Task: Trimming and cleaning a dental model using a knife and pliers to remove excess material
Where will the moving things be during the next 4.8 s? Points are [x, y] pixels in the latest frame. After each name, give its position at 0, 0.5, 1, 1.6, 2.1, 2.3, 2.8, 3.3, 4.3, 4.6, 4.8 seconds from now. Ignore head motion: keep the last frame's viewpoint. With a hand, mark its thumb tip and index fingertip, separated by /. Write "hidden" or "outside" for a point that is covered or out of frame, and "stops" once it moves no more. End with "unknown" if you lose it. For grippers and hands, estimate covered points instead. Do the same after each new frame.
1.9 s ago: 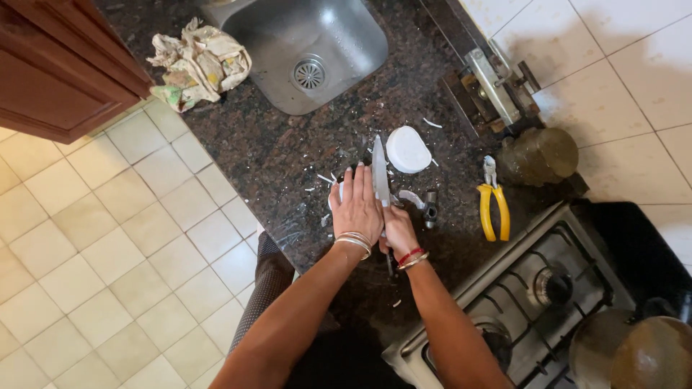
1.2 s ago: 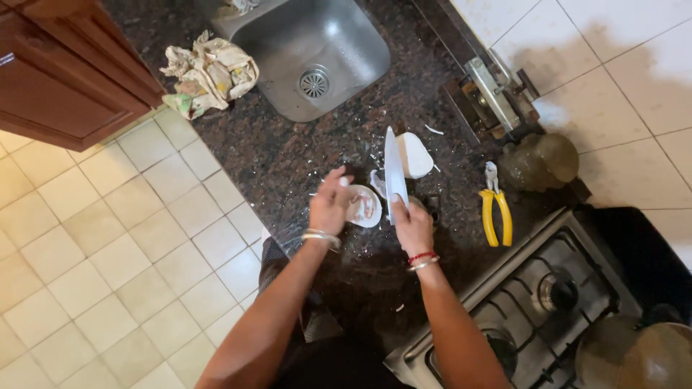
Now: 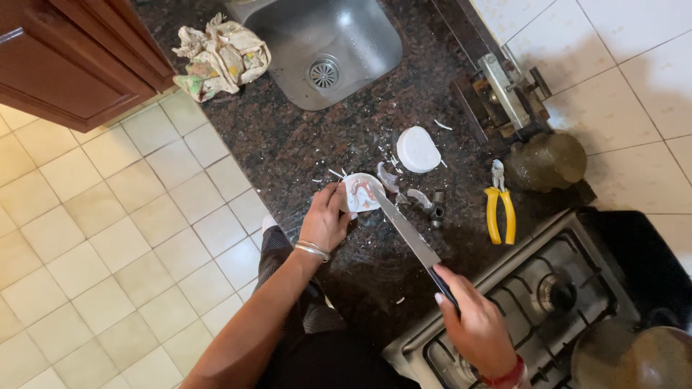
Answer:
large kitchen knife with black handle: [412, 238] [416, 258] [416, 252] [416, 261] [419, 246] [417, 226] [362, 153] [368, 156] [396, 136] stops
white plaster dental model with pink gums: [362, 192] [365, 192] [366, 192] [365, 192] [367, 191] [360, 207] stops
small dark metal hammering tool: [437, 210] [437, 210] [437, 210] [437, 210] [437, 210] [437, 210] [441, 202] [454, 190] [485, 50] [498, 46] [436, 104]
left hand: [350, 212]/[342, 185] [353, 214]/[345, 188] [356, 214]/[349, 178] [355, 212]/[346, 180] [359, 214]/[348, 175] [416, 239]/[433, 203] [380, 154]/[377, 129] [380, 160]/[367, 143] [391, 157]/[385, 129] [392, 161]/[388, 137] [395, 163]/[391, 138]
right hand: [440, 297]/[435, 266] [444, 310]/[436, 288] [446, 298]/[439, 276] [441, 318]/[440, 293] [447, 298]/[446, 287] [447, 256]/[445, 248] [433, 207]/[452, 196] [450, 194]/[456, 180] [488, 46]/[476, 22] [473, 64]/[478, 69] [422, 104]/[416, 80]

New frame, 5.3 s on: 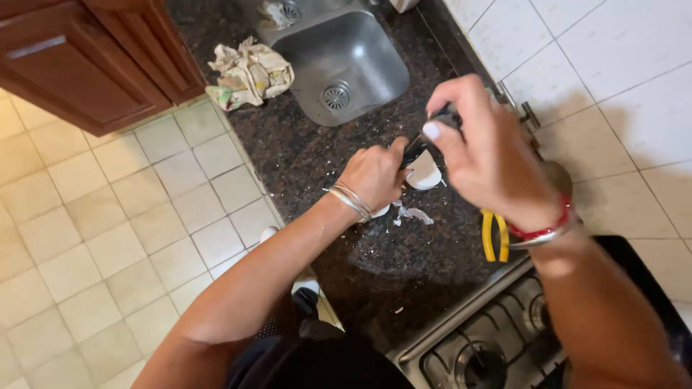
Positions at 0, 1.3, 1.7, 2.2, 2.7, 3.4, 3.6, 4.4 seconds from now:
large kitchen knife with black handle: [412, 151] [332, 152] [361, 175] [349, 162] [386, 181] [399, 243] [408, 252] [415, 256]
white plaster dental model with pink gums: [378, 211] [378, 211] [378, 211] [370, 200] [366, 185] [370, 199] stops
small dark metal hammering tool: [446, 119] [408, 197] [434, 213] [439, 206] stops
left hand: [402, 173]/[400, 150] [324, 136]/[317, 134] [372, 184]/[365, 172] [350, 164]/[342, 152] [392, 215]/[397, 202] [361, 214]/[368, 203] [371, 227]/[370, 203] [362, 221]/[360, 184]
right hand: [429, 123]/[434, 109] [411, 194]/[416, 187] [431, 209]/[430, 206] [385, 217]/[376, 205] [412, 196]/[380, 200] [417, 274]/[413, 272] [426, 290]/[428, 268] [433, 294]/[420, 272]

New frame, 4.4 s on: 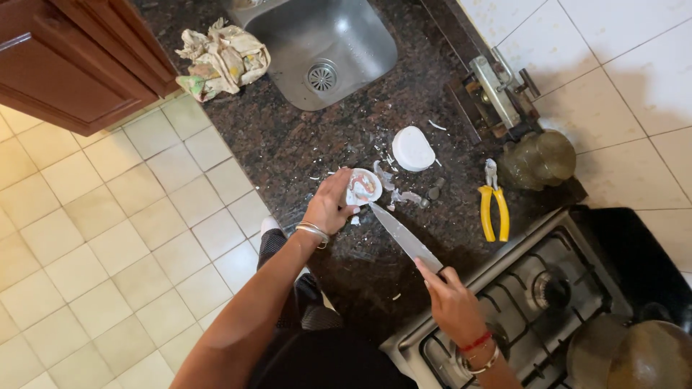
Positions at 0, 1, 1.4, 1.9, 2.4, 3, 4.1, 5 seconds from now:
large kitchen knife with black handle: [411, 244] [401, 240] [405, 235] [402, 233] [396, 228] [420, 231] [390, 186] [389, 192]
left hand: [356, 210]/[351, 171] [349, 210]/[355, 176] [358, 194]/[361, 195] [356, 196]/[361, 183] [340, 151]/[330, 167] [341, 209]/[360, 161] [361, 211]/[358, 178] [362, 212]/[351, 173]
right hand: [430, 282]/[416, 260] [420, 280]/[407, 253] [431, 283]/[411, 248] [425, 272]/[406, 242] [413, 270]/[408, 247] [458, 265]/[451, 239] [400, 210]/[396, 222] [393, 217]/[385, 224]

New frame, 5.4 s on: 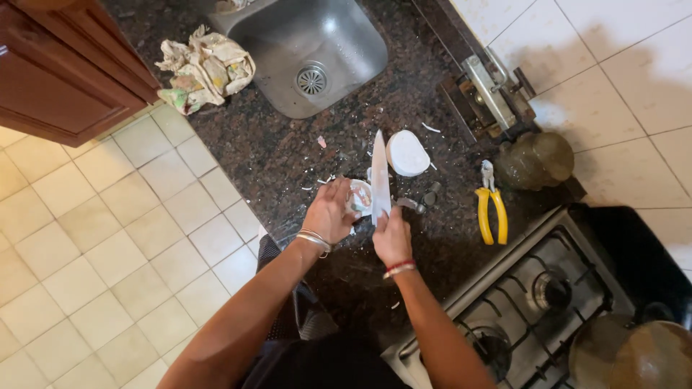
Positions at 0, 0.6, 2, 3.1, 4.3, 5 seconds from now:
large kitchen knife with black handle: [379, 189] [383, 186] [380, 189] [381, 191] [377, 188] [378, 175]
right hand: [381, 213]/[385, 220] [384, 207]/[375, 213] [387, 215]/[386, 215] [378, 214]/[370, 222] [380, 212]/[373, 217] [395, 198]/[392, 215]

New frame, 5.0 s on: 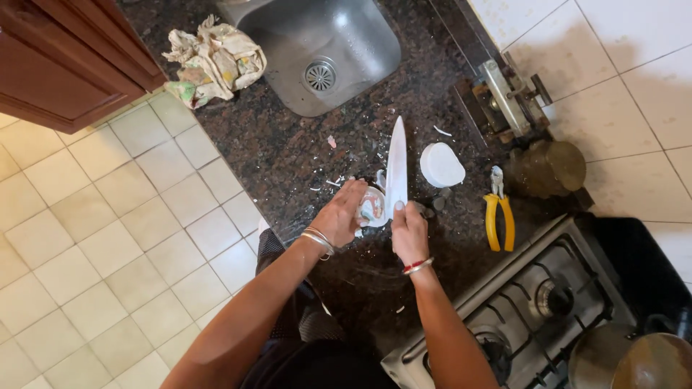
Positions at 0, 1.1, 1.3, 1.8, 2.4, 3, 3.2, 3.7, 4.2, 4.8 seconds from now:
white plaster dental model with pink gums: [371, 206] [373, 202] [366, 191] [363, 204] [361, 200] [365, 202] [366, 204] [364, 211] [359, 205] [366, 205]
yellow-handled pliers: [498, 207] [498, 207] [495, 206] [435, 193] [415, 196] [417, 202] [418, 204] [418, 209] [416, 199] [414, 204]
left hand: [371, 224]/[367, 189] [368, 229]/[364, 184] [370, 218]/[356, 171] [366, 202]/[367, 178] [364, 200]/[364, 181] [360, 202]/[365, 188] [363, 204]/[367, 190] [363, 208]/[368, 193] [360, 200]/[362, 190] [368, 204]/[373, 189]
right hand: [404, 201]/[399, 218] [463, 205]/[480, 197] [478, 211]/[505, 199] [432, 203]/[430, 178] [419, 209]/[400, 184] [410, 205]/[401, 197] [411, 203]/[402, 201] [411, 216]/[398, 203] [417, 207]/[405, 186] [413, 214]/[401, 201]

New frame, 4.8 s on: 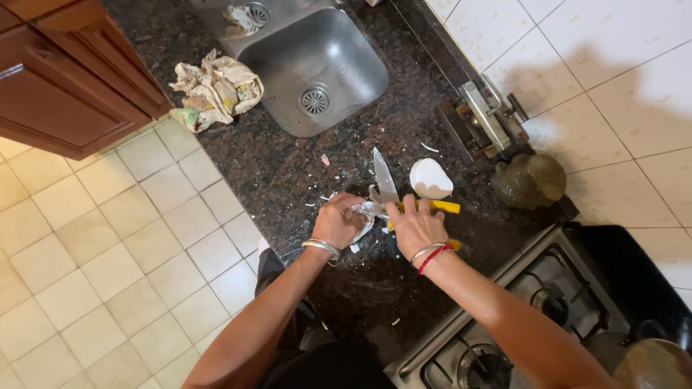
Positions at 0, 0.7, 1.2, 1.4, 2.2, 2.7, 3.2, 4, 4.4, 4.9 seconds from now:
white plaster dental model with pink gums: [361, 218] [362, 220] [362, 221] [362, 220] [358, 211] [357, 211] [358, 207] [355, 199] [361, 203] [362, 206]
yellow-handled pliers: [407, 216] [413, 208] [411, 213] [409, 214] [413, 216] [400, 229] [386, 238] [393, 214] [399, 204] [403, 207]
left hand: [362, 218]/[366, 203] [363, 219]/[370, 201] [361, 222]/[368, 205] [361, 221]/[368, 205] [362, 219]/[361, 186] [364, 215]/[350, 193] [341, 186]/[358, 195] [333, 189]/[345, 173] [343, 199]/[339, 190] [350, 201]/[345, 188]
right hand: [406, 226]/[394, 214] [414, 216]/[393, 201] [413, 216]/[393, 204] [406, 220]/[394, 209] [417, 230]/[399, 205] [399, 240]/[396, 213] [385, 247]/[378, 219] [382, 212]/[385, 196] [388, 205]/[392, 185] [392, 204]/[397, 183]

